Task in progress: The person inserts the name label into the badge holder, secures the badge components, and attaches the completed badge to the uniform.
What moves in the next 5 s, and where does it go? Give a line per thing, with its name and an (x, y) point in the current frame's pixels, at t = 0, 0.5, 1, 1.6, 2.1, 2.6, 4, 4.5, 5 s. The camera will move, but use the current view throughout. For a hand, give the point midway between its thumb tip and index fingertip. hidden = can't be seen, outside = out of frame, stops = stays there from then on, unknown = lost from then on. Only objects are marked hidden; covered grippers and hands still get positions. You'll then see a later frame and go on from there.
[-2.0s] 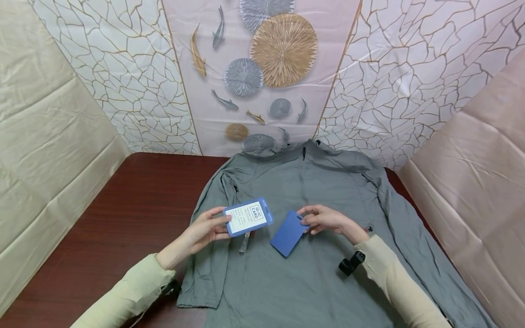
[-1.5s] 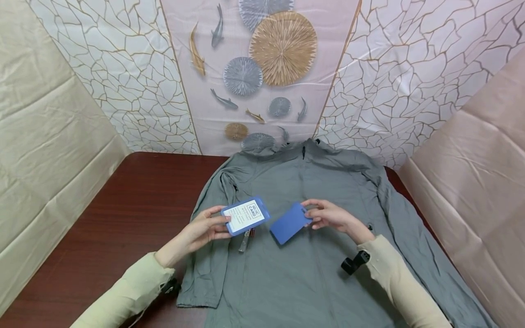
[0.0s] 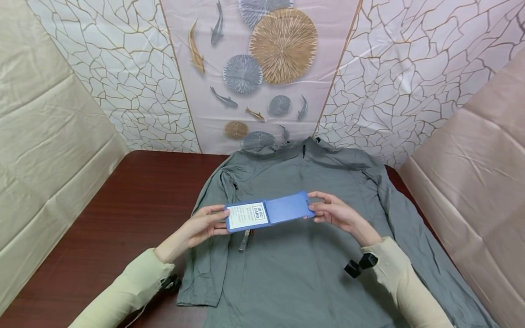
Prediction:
blue badge holder frame with white ID card: (248, 215) (249, 216) (250, 216) (252, 215) (255, 217) (258, 218) stops
blue badge holder back cover: (289, 208) (286, 210) (284, 209) (283, 210) (276, 213) (268, 216) (266, 215) (267, 218) (266, 220)
right hand: (312, 202) (308, 203) (307, 204) (305, 205) (299, 208) (292, 212) (290, 213) (289, 215) (292, 218)

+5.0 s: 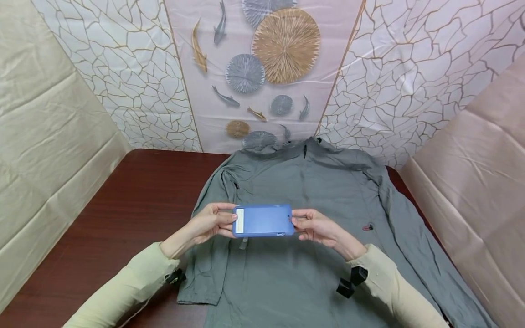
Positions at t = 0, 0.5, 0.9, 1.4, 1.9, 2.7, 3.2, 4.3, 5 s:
blue badge holder frame with white ID card: (258, 220) (259, 219) (259, 219) (259, 223) (262, 223) (267, 225) (266, 223) (264, 232) (274, 222)
blue badge holder back cover: (267, 220) (268, 218) (268, 218) (268, 222) (270, 222) (268, 225) (267, 222) (265, 232) (274, 221)
left hand: (246, 212) (246, 212) (247, 212) (248, 215) (250, 213) (256, 215) (254, 215) (259, 226) (253, 215)
right hand: (293, 218) (292, 217) (292, 216) (292, 220) (294, 221) (290, 225) (290, 222) (290, 229) (299, 220)

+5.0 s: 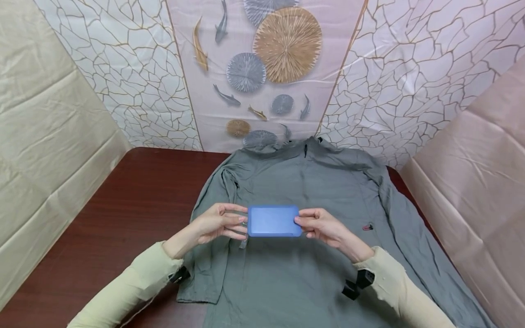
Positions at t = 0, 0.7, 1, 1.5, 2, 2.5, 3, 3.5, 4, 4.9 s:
blue badge holder frame with white ID card: (275, 221) (270, 225) (270, 226) (270, 226) (271, 227) (270, 229) (265, 236) (259, 233) (247, 219) (225, 216)
blue badge holder back cover: (275, 220) (270, 224) (271, 225) (271, 225) (271, 226) (270, 229) (265, 236) (259, 232) (247, 219) (225, 216)
left hand: (253, 214) (252, 216) (252, 215) (251, 217) (253, 218) (260, 218) (264, 222) (258, 220) (245, 211) (221, 209)
right hand: (299, 220) (296, 223) (296, 224) (295, 222) (296, 222) (293, 216) (284, 212) (280, 209) (277, 210) (266, 219)

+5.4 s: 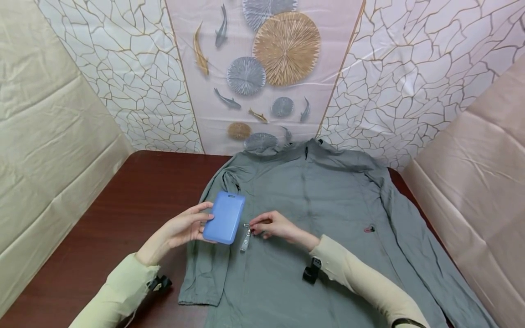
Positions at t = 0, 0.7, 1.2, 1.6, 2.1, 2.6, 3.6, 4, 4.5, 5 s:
metal badge clip with clear strap: (246, 239) (245, 237) (244, 238) (244, 239) (242, 243) (243, 243) (239, 247) (241, 247) (242, 246) (245, 241)
right hand: (257, 225) (255, 218) (256, 219) (250, 226) (250, 232) (250, 236) (247, 238) (249, 238) (249, 239) (252, 234)

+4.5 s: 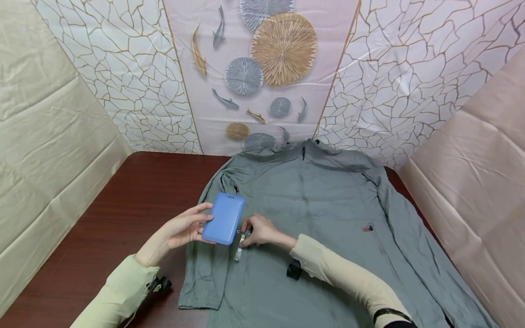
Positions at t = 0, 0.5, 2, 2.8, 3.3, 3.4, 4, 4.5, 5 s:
blue badge holder frame with white ID card: (223, 219) (224, 219) (231, 223) (235, 224) (243, 228) (244, 229) (245, 232) stops
blue badge holder back cover: (223, 219) (224, 219) (231, 223) (235, 224) (243, 228) (244, 229) (245, 232) stops
metal badge clip with clear strap: (241, 245) (243, 241) (263, 216) (278, 210) (284, 207) (283, 206) (275, 203) (273, 204) (268, 207)
left hand: (220, 212) (220, 212) (227, 214) (234, 215) (243, 215) (243, 215) (246, 217) stops
right hand: (248, 238) (251, 233) (274, 211) (288, 200) (292, 194) (292, 192) (288, 191) (284, 193) (276, 197)

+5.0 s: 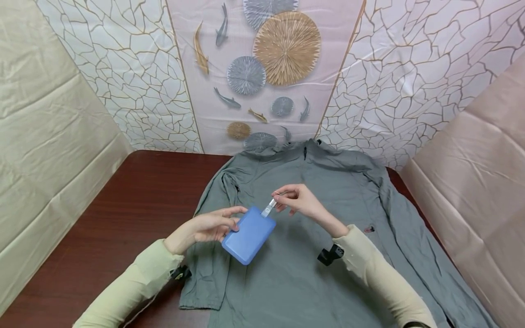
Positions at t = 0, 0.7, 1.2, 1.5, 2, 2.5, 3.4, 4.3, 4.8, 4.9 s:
blue badge holder frame with white ID card: (249, 236) (250, 236) (247, 238) (247, 237) (248, 241) (246, 240) (247, 246) (242, 258) stops
blue badge holder back cover: (249, 236) (250, 236) (247, 238) (247, 237) (248, 241) (246, 240) (247, 246) (242, 258) stops
metal badge clip with clear strap: (270, 207) (275, 204) (276, 205) (274, 206) (275, 212) (274, 211) (274, 221) (270, 224) (271, 220) (271, 220)
left hand: (251, 220) (251, 221) (250, 221) (249, 220) (250, 224) (249, 223) (253, 228) (267, 236) stops
right hand: (278, 197) (269, 209) (269, 211) (270, 211) (272, 220) (272, 218) (270, 228) stops

